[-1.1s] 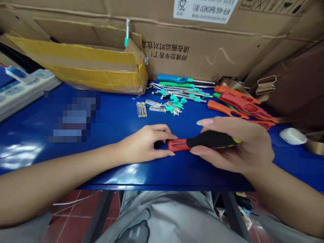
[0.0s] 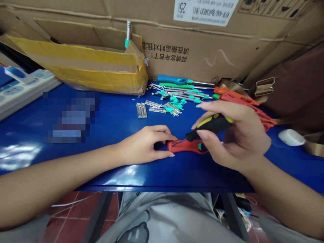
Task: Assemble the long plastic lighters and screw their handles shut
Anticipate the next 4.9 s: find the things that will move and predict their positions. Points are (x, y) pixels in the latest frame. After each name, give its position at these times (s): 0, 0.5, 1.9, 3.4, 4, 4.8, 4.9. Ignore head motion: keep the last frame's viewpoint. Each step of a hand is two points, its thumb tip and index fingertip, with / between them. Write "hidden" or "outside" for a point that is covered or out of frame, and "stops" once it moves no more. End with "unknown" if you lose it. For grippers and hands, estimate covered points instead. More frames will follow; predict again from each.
black and yellow screwdriver: (202, 129) (204, 133) (201, 125) (202, 128) (202, 136) (202, 130) (201, 127)
right hand: (198, 137)/(202, 106) (203, 138)/(202, 111) (203, 133)/(203, 100) (207, 134)/(205, 102) (193, 146)/(195, 113) (200, 136)/(201, 106) (209, 129)/(206, 90)

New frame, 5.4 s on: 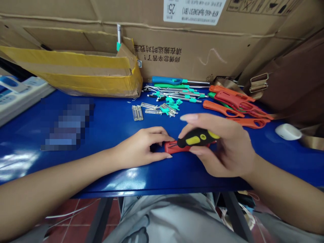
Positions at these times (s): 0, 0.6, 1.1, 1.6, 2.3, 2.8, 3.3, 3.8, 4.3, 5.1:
red long lighter: (183, 149) (188, 147) (186, 148) (185, 148) (187, 147) (186, 147) (185, 146) (187, 142) (176, 130) (170, 126)
black and yellow screwdriver: (190, 139) (193, 133) (192, 135) (195, 134) (191, 133) (188, 127) (180, 113) (182, 114) stops
left hand: (172, 156)/(176, 147) (172, 157)/(177, 145) (171, 157)/(176, 145) (171, 156)/(176, 146) (171, 156)/(176, 145) (171, 156)/(176, 147) (171, 156)/(177, 144) (156, 147)/(163, 142) (146, 132)/(144, 135) (161, 126)/(153, 131)
right hand: (189, 150)/(179, 117) (200, 139)/(190, 108) (194, 143)/(182, 117) (189, 138)/(186, 114) (194, 140)/(185, 109) (190, 142)/(175, 140) (188, 128)/(176, 125) (206, 131)/(208, 131) (222, 136)/(229, 136) (191, 130)/(196, 137)

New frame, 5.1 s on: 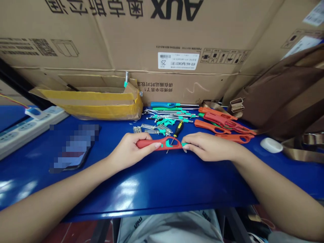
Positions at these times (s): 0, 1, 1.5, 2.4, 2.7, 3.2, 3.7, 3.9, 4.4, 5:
red long lighter: (166, 144) (168, 112) (169, 98) (170, 102) (171, 102) (171, 103) (171, 105) (170, 102) (170, 104) (173, 103)
black and yellow screwdriver: (176, 133) (176, 133) (176, 135) (205, 138) (213, 141) stops
orange handle shell half: (210, 126) (210, 126) (210, 126) (210, 126) (210, 126) (202, 123) (177, 150) stops
orange handle shell half: hidden hidden hidden hidden hidden (201, 126) (176, 153) stops
right hand: (184, 147)/(189, 153) (186, 122)/(180, 116) (188, 137)/(179, 134) (216, 140)/(214, 140) (213, 133)/(211, 133) (207, 127)/(206, 124) (183, 153)/(178, 148) stops

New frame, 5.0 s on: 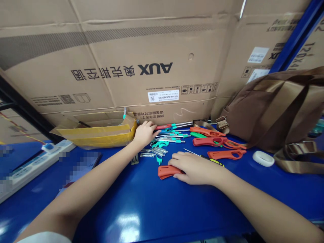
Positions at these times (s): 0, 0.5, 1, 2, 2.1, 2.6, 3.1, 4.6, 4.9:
orange handle shell half: (170, 170) (170, 170) (169, 170) (168, 176) (166, 177) (162, 186) (169, 191) (163, 177) (164, 176)
orange handle shell half: (170, 174) (170, 174) (170, 174) (169, 181) (168, 182) (162, 176) (167, 177) (161, 163) (161, 163)
left hand: (158, 131)/(156, 127) (157, 131)/(156, 126) (158, 130)/(157, 125) (163, 190)/(165, 169) (160, 187)/(163, 174) (157, 199)/(163, 175) (160, 198)/(168, 182) (156, 187)/(163, 178) (156, 185)/(162, 173)
right hand: (176, 176)/(173, 171) (176, 176)/(173, 171) (176, 176)/(173, 172) (176, 182)/(173, 174) (174, 184)/(172, 176) (168, 200)/(172, 189) (168, 164)/(159, 156) (183, 136)/(186, 138) (184, 135)/(193, 137)

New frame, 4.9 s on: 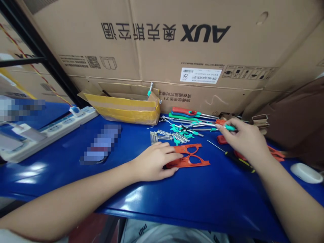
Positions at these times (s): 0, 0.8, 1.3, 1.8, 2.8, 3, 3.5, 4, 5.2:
left hand: (177, 169)/(183, 159) (179, 164)/(184, 157) (187, 129)/(189, 120) (188, 117)/(187, 118) (189, 126)/(187, 122) (190, 124)/(189, 123) (189, 119)/(188, 119) stops
right hand: (215, 126)/(223, 130) (214, 126)/(222, 132) (222, 121)/(223, 126) (222, 121)/(225, 127) (215, 130)/(211, 130) (214, 128)/(211, 129) (217, 128)/(215, 130) (212, 134)/(210, 136) (217, 128)/(216, 128)

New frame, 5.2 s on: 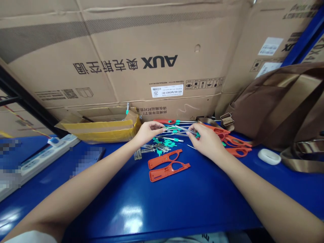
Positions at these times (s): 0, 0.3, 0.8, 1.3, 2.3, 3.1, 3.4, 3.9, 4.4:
metal nozzle tube with teal tip: (182, 129) (182, 128) (183, 129) (182, 130) (182, 131) (177, 139) (172, 152) (175, 162) (172, 165)
left hand: (165, 130)/(164, 129) (164, 134)/(164, 127) (165, 133)/(164, 128) (163, 125)/(164, 124) (164, 129)/(165, 125) (161, 139)/(159, 132) (160, 170)/(161, 153) (159, 180)/(165, 171) (158, 177)/(161, 168)
right hand: (189, 133)/(189, 134) (189, 132)/(189, 132) (190, 134)/(190, 134) (188, 134)/(188, 136) (189, 135)/(188, 137) (187, 139)/(191, 140) (184, 152)/(185, 153) (181, 163)/(182, 164) (180, 166)/(179, 169)

